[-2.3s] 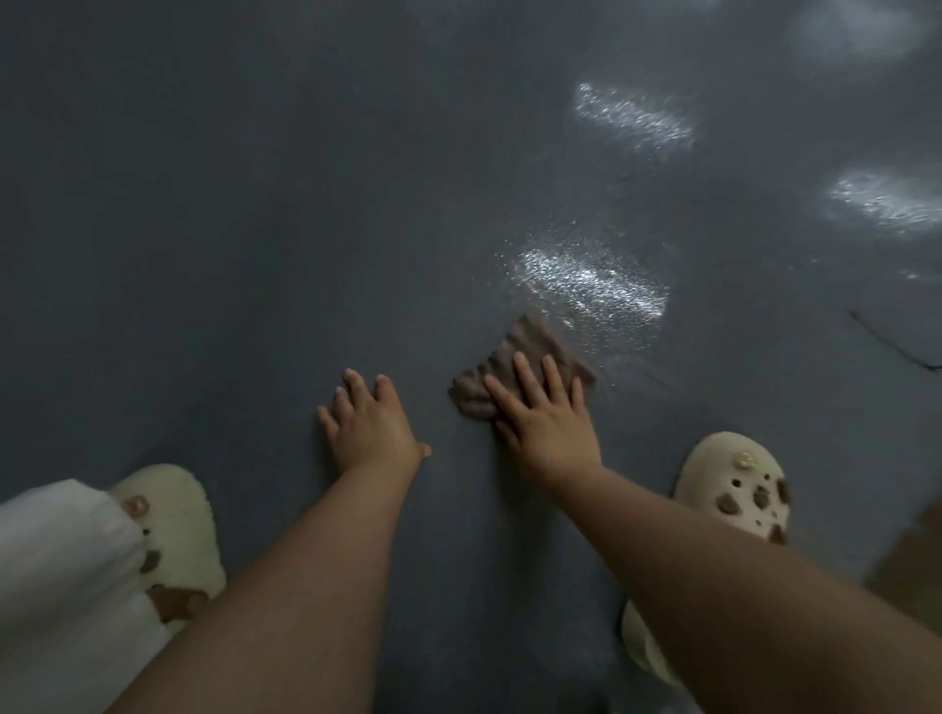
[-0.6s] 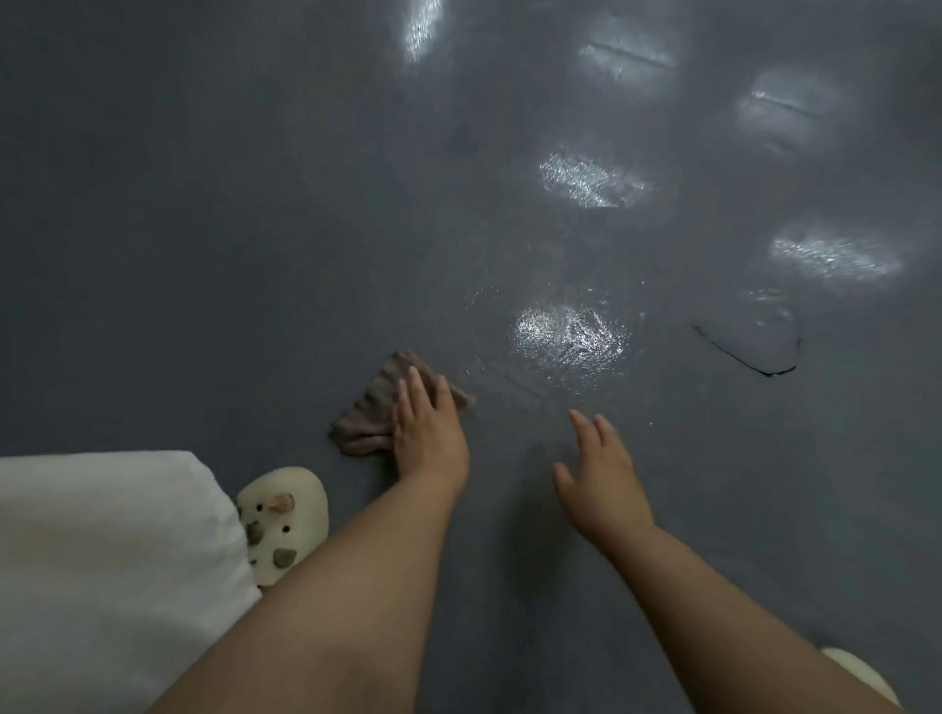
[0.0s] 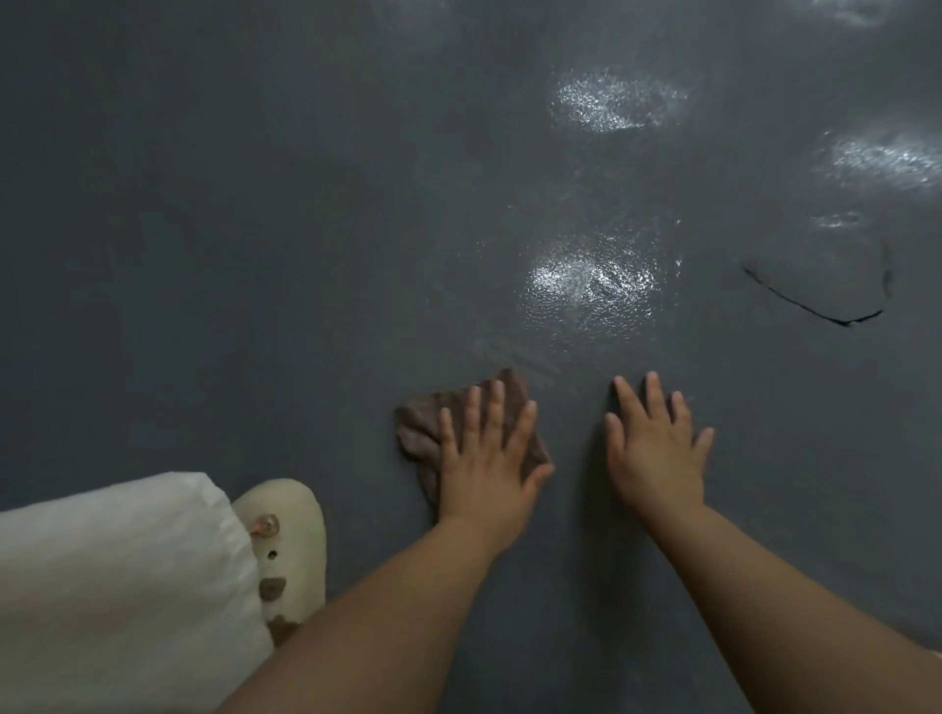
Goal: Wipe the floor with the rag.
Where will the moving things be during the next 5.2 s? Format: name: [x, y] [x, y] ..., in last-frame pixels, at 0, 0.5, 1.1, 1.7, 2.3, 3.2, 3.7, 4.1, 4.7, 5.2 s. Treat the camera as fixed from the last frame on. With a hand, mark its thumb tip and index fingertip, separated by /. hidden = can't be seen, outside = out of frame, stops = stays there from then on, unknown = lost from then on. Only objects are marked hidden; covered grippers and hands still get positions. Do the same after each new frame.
brown rag: [468, 433] [442, 311] [605, 416] [614, 417] [538, 288] [733, 354] [569, 338] [507, 407] [812, 450] [683, 534]
left hand: [543, 465]/[515, 417] [496, 314]/[451, 263] [675, 445]/[665, 377] [510, 386]/[480, 342] [538, 408]/[468, 342] [571, 429]/[521, 344] [445, 412]/[420, 375] [432, 388]/[410, 359] [645, 542]/[640, 447] [625, 515]/[635, 443]
right hand: [609, 412]/[619, 373] [618, 414]/[623, 374] [691, 407]/[693, 367] [556, 449]/[584, 395] [495, 320]/[495, 263] [685, 345]/[728, 309] [515, 341]/[538, 293] [459, 470]/[451, 436] [761, 455]/[792, 412] [614, 585]/[610, 539]

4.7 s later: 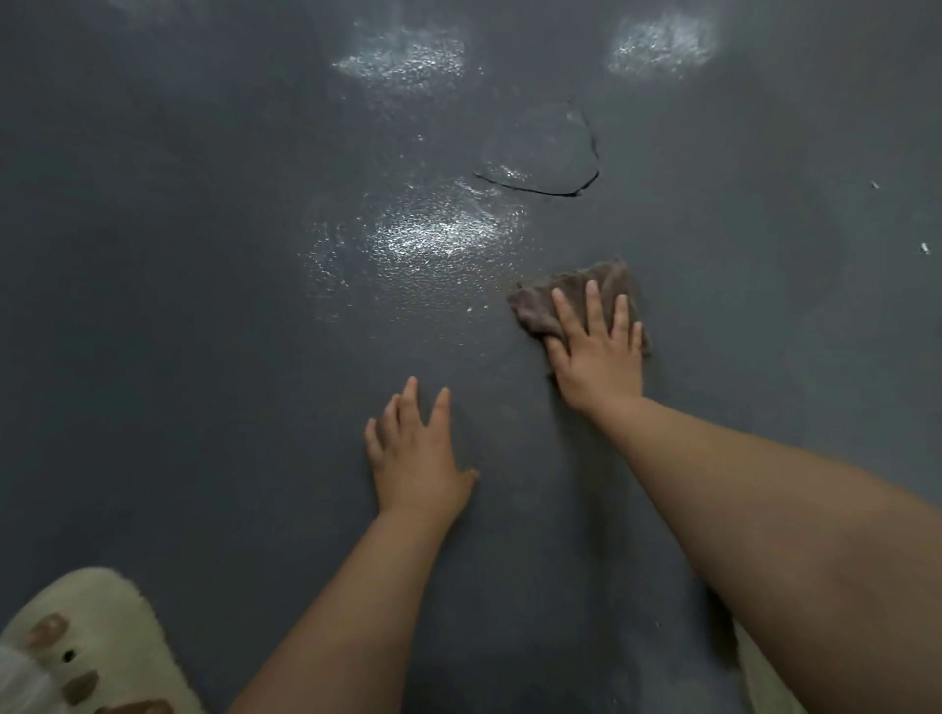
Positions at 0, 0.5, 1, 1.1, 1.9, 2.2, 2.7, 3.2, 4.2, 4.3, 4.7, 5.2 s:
brown rag: [580, 312] [510, 431] [625, 360] [629, 373] [711, 348] [713, 437] [782, 309] [762, 463] [743, 452] [686, 480] [680, 519] outside
left hand: [473, 455]/[438, 373] [444, 440]/[430, 371] [514, 469]/[505, 400] [532, 467]/[524, 398] [626, 441]/[642, 356] [633, 454]/[658, 364] [635, 467]/[655, 361] [634, 467]/[654, 361] [620, 470]/[630, 385] [608, 487]/[615, 400] [612, 594]/[623, 486] outside/[790, 695]
right hand: [546, 334]/[556, 287] [463, 505]/[456, 466] [590, 395]/[594, 347] [594, 408]/[600, 361] [677, 378]/[688, 334] [669, 470]/[681, 436] [736, 321]/[764, 286] [718, 473]/[731, 459] [698, 481]/[718, 439] [628, 525]/[639, 485] [645, 568]/[651, 514] outside/[820, 661]

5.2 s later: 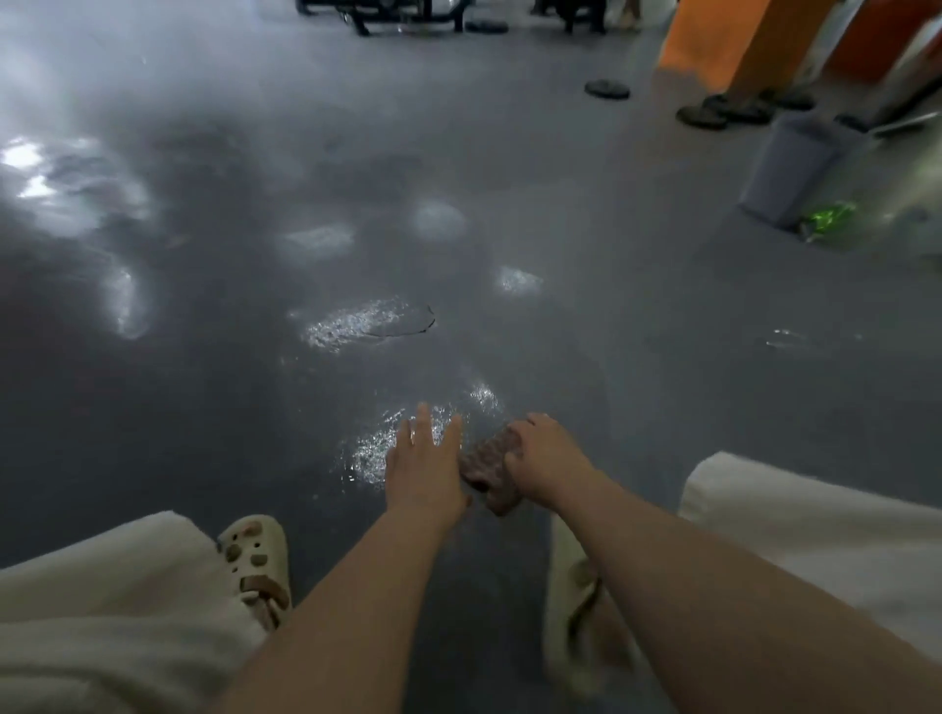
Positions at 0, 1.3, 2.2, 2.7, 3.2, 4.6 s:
brown rag: [493, 468] [496, 399] [492, 467] [572, 464] [633, 487] [411, 503]
left hand: [468, 484]/[455, 404] [418, 508]/[406, 444] [452, 500]/[442, 441] [475, 522]/[487, 476] [472, 524]/[485, 480] [371, 553]/[345, 494]
right hand: [512, 452]/[510, 429] [471, 408]/[480, 384] [481, 500]/[472, 478] [547, 486]/[552, 462] [612, 498]/[627, 478] [421, 534]/[401, 525]

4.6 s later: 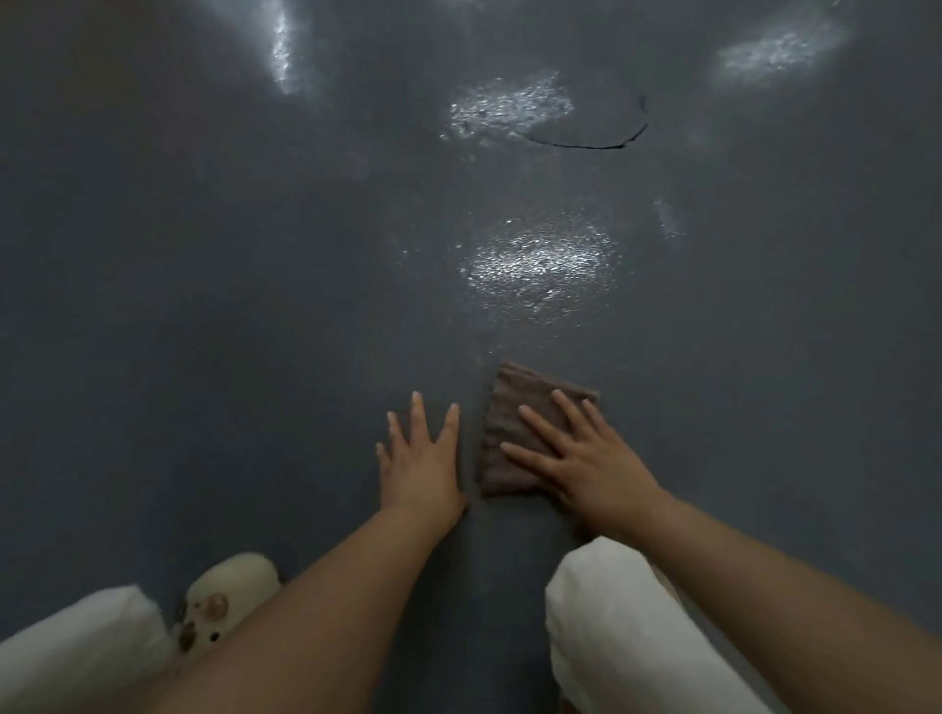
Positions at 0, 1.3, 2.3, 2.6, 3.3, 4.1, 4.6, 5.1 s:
brown rag: [534, 430] [402, 398] [267, 505] [279, 507] [92, 536] [230, 354] [237, 321] [343, 325]
left hand: [467, 485]/[448, 395] [335, 560]/[293, 480] [244, 601]/[218, 532] [264, 515]/[201, 475] [97, 574]/[99, 554] [228, 394]/[235, 365] [279, 319]/[254, 279] [387, 347]/[383, 296]
right hand: [539, 482]/[513, 451] [379, 442]/[371, 399] [261, 569]/[280, 532] [296, 467]/[299, 457] [80, 504]/[84, 492] [307, 390]/[283, 365] [326, 374]/[334, 325] [391, 362]/[390, 316]

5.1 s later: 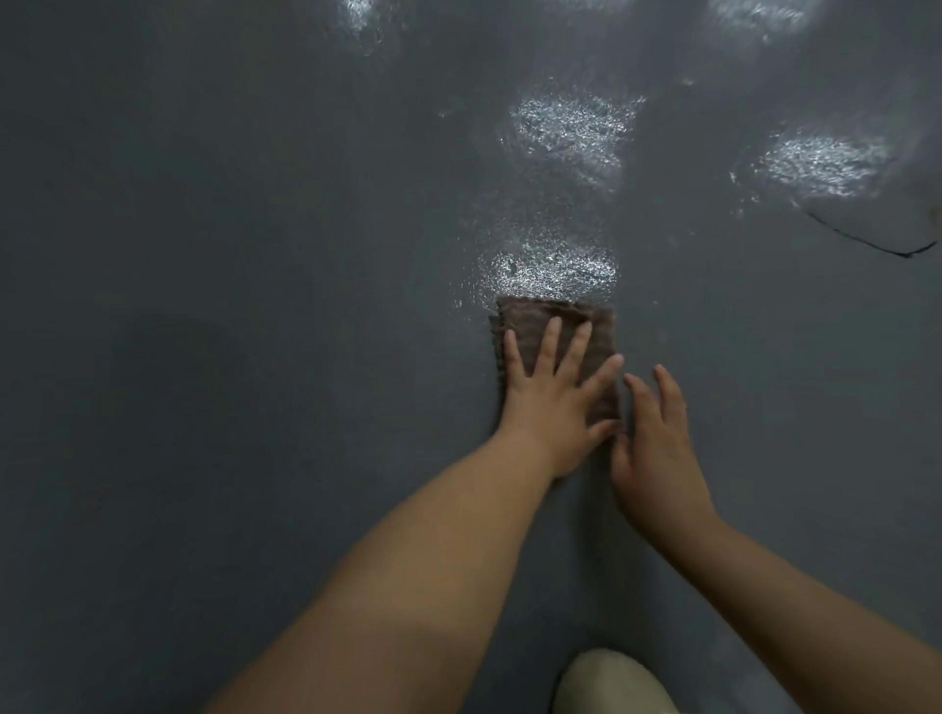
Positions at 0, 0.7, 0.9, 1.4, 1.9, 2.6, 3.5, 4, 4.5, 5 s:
brown rag: [556, 365] [220, 486] [350, 471] [165, 606] [344, 391] [518, 437] [150, 668] [437, 572] [473, 566] [644, 547]
left hand: [619, 413]/[618, 347] [308, 476]/[256, 437] [425, 507]/[406, 440] [256, 568]/[194, 555] [396, 413]/[380, 353] [569, 513]/[576, 446] [231, 646]/[163, 625] [491, 653]/[491, 578] [426, 680]/[401, 593] [545, 649]/[527, 555]
right hand: [624, 434]/[628, 376] [457, 515]/[459, 461] [463, 530]/[469, 475] [453, 515]/[444, 446] [517, 497]/[512, 452] [566, 488]/[554, 434] [459, 607]/[433, 533] [471, 609]/[471, 556] [453, 673]/[453, 604] [605, 582]/[605, 498]

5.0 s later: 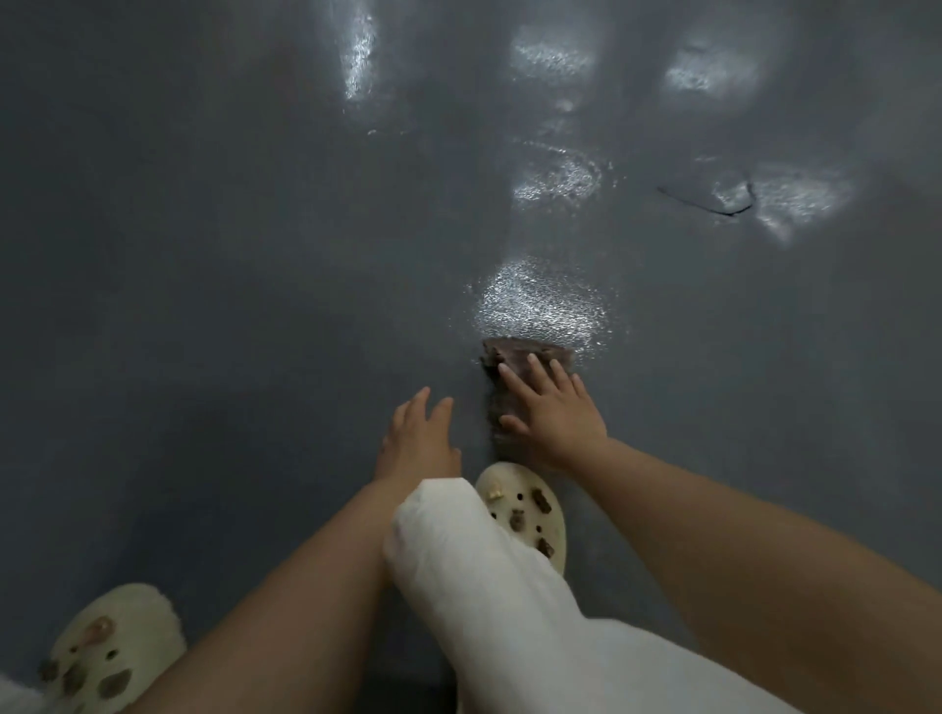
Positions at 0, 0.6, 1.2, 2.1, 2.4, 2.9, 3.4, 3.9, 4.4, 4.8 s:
brown rag: [527, 386] [566, 440] [532, 400] [722, 459] [731, 484] [709, 385] [680, 334] [813, 440] [861, 621] [723, 473]
left hand: [453, 437]/[444, 386] [521, 468]/[503, 411] [466, 529]/[436, 472] [601, 536]/[599, 461] [637, 553]/[633, 453] [619, 551]/[626, 457] [617, 553]/[626, 459] [622, 557]/[629, 461] [624, 555]/[628, 462] [607, 539]/[609, 453]
right hand: [501, 410]/[501, 357] [611, 481]/[609, 435] [549, 442]/[548, 392] [713, 501]/[716, 460] [699, 509]/[729, 476] [657, 378]/[701, 348] [653, 342]/[656, 310] [786, 448]/[802, 416] [812, 607]/[831, 585] [683, 465]/[705, 433]

